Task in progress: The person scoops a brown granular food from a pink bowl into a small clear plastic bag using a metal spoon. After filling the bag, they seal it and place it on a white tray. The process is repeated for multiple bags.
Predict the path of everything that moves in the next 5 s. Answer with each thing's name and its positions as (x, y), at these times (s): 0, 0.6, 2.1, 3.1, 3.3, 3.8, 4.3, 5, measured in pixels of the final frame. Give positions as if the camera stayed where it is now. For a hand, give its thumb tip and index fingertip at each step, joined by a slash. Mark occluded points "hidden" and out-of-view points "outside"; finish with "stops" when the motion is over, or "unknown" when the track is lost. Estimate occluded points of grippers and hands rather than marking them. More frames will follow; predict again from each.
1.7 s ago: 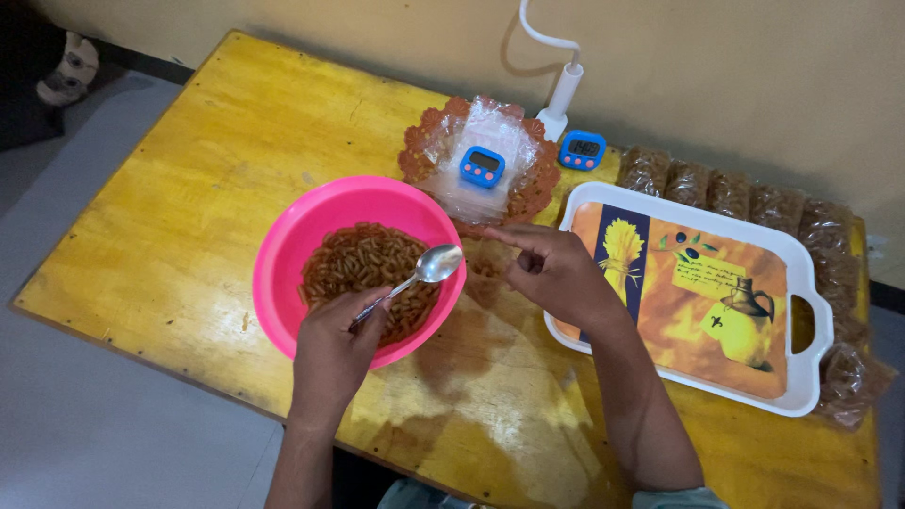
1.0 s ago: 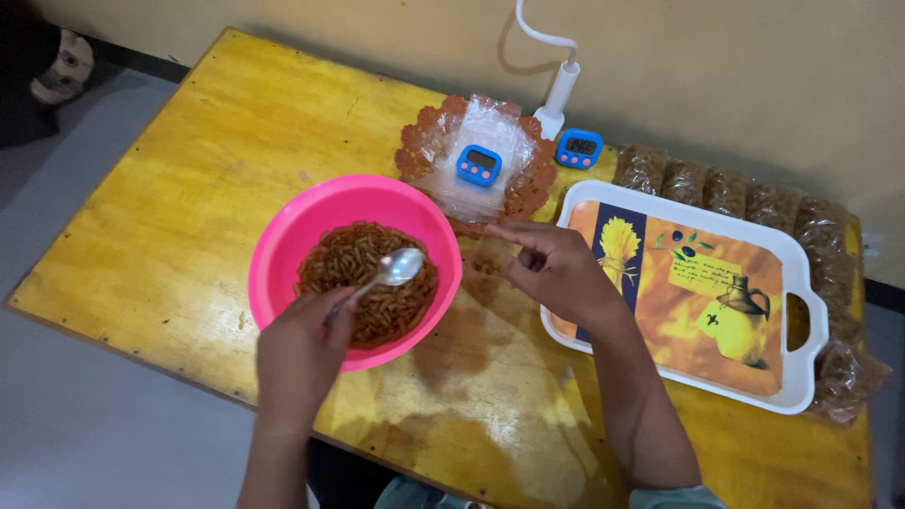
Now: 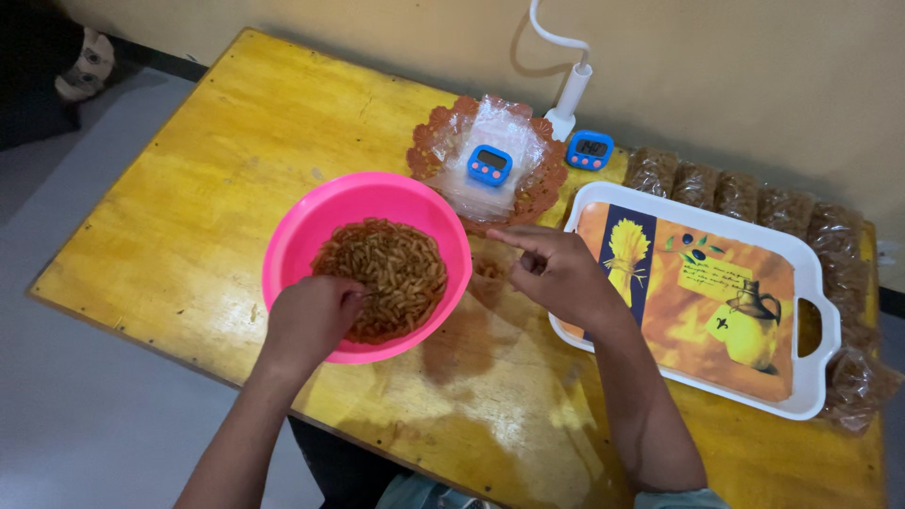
metal spoon: (365, 293) (391, 280) (395, 270) (466, 257) (448, 254) (342, 275) (323, 286) (355, 282)
left hand: (354, 299)/(356, 301) (370, 289)/(374, 277) (366, 280)/(370, 269) (440, 273)/(434, 273) (415, 286)/(421, 279) (309, 296)/(314, 295) (300, 302)/(304, 305) (359, 297)/(363, 296)

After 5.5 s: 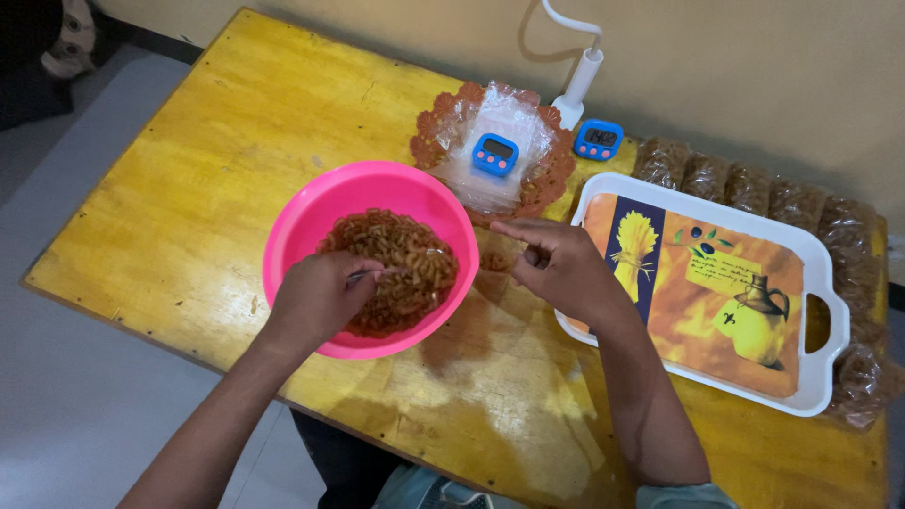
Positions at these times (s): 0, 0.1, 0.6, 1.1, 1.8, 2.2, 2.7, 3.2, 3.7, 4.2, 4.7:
metal spoon: (382, 270) (385, 267) (386, 258) (425, 252) (460, 245) (342, 264) (346, 275) (365, 274) (385, 274) (384, 261) (378, 267)
left hand: (377, 277)/(379, 268) (372, 277)/(375, 265) (360, 269)/(363, 257) (400, 260)/(404, 249) (423, 280)/(429, 265) (313, 283)/(319, 278) (321, 295)/(324, 298) (366, 285)/(365, 286) (375, 280)/(381, 277) (357, 275)/(362, 261) (353, 278)/(357, 265)

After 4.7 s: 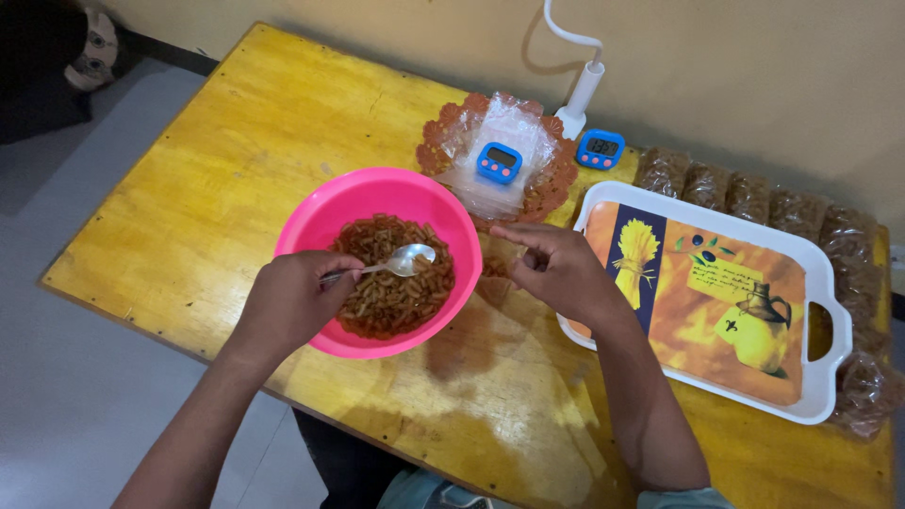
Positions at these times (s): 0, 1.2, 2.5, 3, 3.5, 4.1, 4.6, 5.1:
metal spoon: (380, 267) (453, 247) (410, 273) (409, 274) (408, 279) (415, 284) (348, 284) (328, 288)
left hand: (355, 278)/(360, 265) (418, 279)/(433, 255) (390, 295)/(387, 269) (390, 298)/(385, 276) (414, 353)/(400, 322) (397, 364)/(396, 338) (321, 304)/(324, 282) (297, 303)/(302, 305)

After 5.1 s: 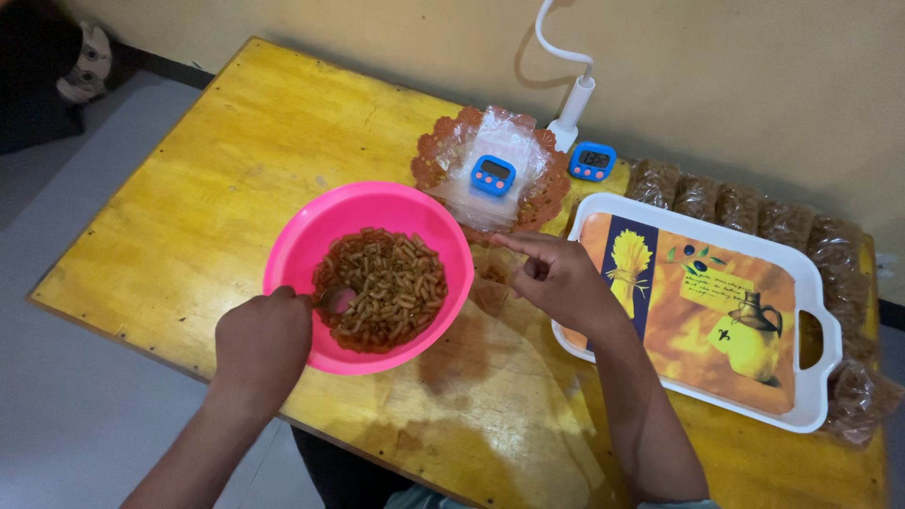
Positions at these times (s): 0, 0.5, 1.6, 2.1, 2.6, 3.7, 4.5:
metal spoon: (324, 303) (339, 299) (380, 289) (370, 284) (367, 286) (464, 265) (367, 291)
left hand: (293, 318)/(298, 320) (317, 315)/(316, 321) (356, 298)/(357, 287) (344, 294)/(347, 283) (338, 296)/(339, 285) (432, 285)/(434, 277) (342, 306)/(338, 297)
right hand: (517, 277)/(496, 235) (519, 275)/(497, 234) (513, 276)/(495, 236) (515, 279)/(493, 237) (514, 276)/(493, 237) (515, 280)/(491, 240) (500, 276)/(500, 253)

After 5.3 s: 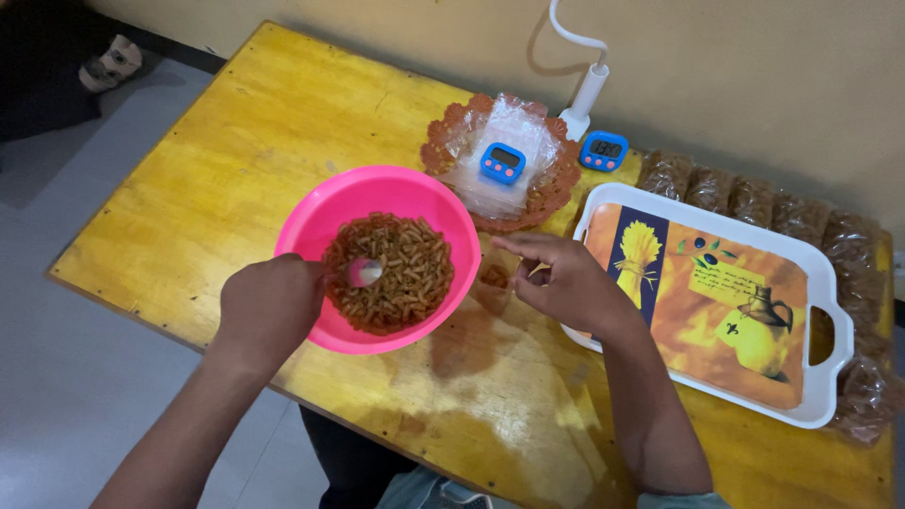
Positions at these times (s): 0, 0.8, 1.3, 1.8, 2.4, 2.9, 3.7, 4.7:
metal spoon: (346, 274) (360, 279) (383, 273) (386, 265) (399, 270) (462, 259) (424, 265) (417, 276)
left hand: (315, 281)/(314, 287) (357, 285)/(358, 289) (368, 278)/(378, 271) (359, 272)/(363, 261) (372, 273)/(372, 262) (438, 262)/(438, 254) (395, 279)/(398, 268) (406, 303)/(398, 281)

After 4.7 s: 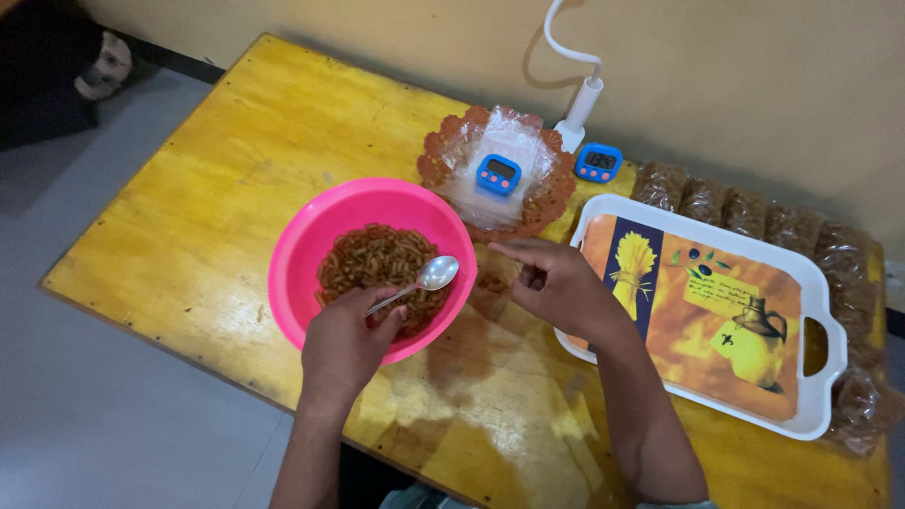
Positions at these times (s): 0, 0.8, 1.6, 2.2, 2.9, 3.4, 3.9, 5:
metal spoon: (414, 287) (413, 288) (336, 292) (365, 290) (384, 280) (379, 274) (374, 272) (471, 275)
left hand: (403, 313)/(395, 292) (399, 309)/(393, 295) (311, 313)/(317, 313) (359, 296)/(360, 295) (363, 287)/(365, 277) (353, 284)/(354, 270) (348, 284)/(349, 270) (440, 283)/(440, 279)

